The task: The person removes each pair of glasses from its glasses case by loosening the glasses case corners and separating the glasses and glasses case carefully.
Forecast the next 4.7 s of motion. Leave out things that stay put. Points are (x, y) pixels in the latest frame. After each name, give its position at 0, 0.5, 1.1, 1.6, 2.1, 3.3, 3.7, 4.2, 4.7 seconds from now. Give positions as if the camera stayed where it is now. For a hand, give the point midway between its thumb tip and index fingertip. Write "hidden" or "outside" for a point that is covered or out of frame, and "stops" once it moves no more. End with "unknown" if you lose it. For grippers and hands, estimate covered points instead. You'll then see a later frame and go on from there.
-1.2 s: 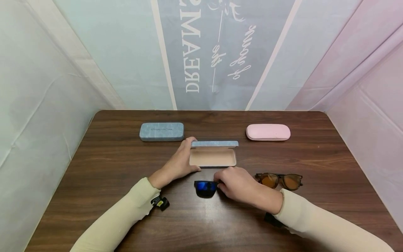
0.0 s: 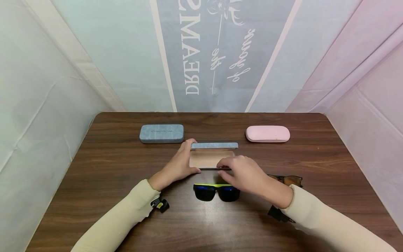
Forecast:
right hand: (221, 172) (218, 164) (220, 153) (226, 144) (229, 141) (226, 145) (226, 147) (225, 152) (226, 154)

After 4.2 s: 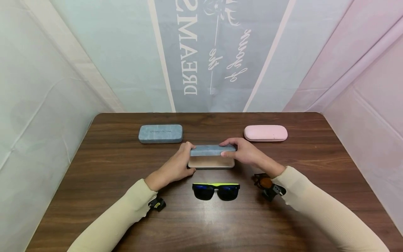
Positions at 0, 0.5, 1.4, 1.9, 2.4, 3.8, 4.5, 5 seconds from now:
blue glasses case: (212, 157) (212, 157) (211, 157) (211, 156) (211, 157) (211, 158) (211, 149) (213, 139)
left hand: (198, 159) (198, 160) (198, 160) (198, 160) (199, 162) (200, 163) (201, 152) (204, 139)
right hand: (223, 151) (224, 152) (224, 153) (225, 154) (225, 159) (224, 158) (226, 148) (226, 138)

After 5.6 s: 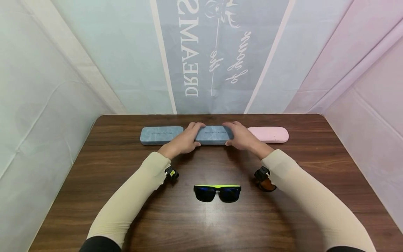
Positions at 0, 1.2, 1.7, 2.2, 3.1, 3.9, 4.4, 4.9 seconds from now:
left hand: (207, 134) (207, 137) (207, 137) (208, 136) (196, 122) (176, 122) (163, 122) (149, 125)
right hand: (227, 133) (227, 136) (227, 135) (227, 135) (216, 128) unknown

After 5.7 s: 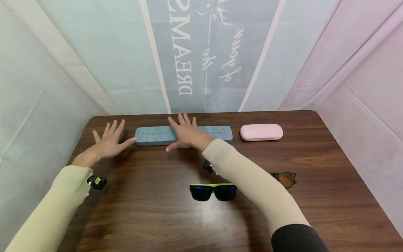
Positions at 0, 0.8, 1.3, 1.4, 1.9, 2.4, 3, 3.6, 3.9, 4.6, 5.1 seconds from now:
blue glasses case: (157, 136) (156, 135) (156, 136) (156, 136) (156, 137) (156, 136) (155, 139) (154, 146) (156, 149) (167, 156) (179, 157)
left hand: (130, 129) (146, 135) (145, 135) (145, 135) (145, 135) (145, 135) (145, 137) (144, 146) (145, 149) (157, 157) (169, 158)
right hand: (169, 132) (166, 136) (170, 136) (170, 136) (170, 137) (169, 137) (169, 139) (170, 146) (171, 150) (183, 156) (195, 157)

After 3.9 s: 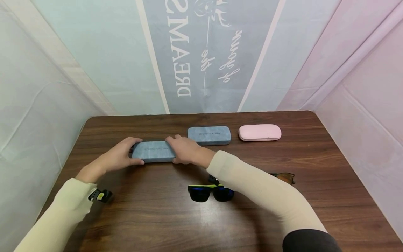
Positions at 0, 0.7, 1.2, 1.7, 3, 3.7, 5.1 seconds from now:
blue glasses case: (155, 151) (166, 158) (178, 159) (194, 159) (210, 159) stops
left hand: (144, 151) (156, 159) (167, 160) (183, 161) (199, 160) stops
right hand: (170, 151) (182, 157) (194, 159) (209, 159) (225, 159) (225, 159) (226, 154)

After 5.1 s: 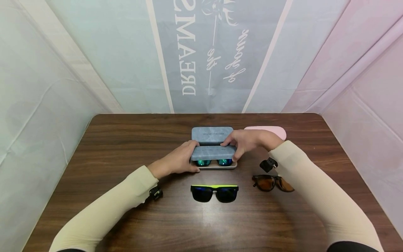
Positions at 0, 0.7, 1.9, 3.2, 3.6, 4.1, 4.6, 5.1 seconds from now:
right hand: (230, 154) (230, 153) (231, 148) (241, 150) (243, 152) (239, 156) (227, 160) (218, 161)

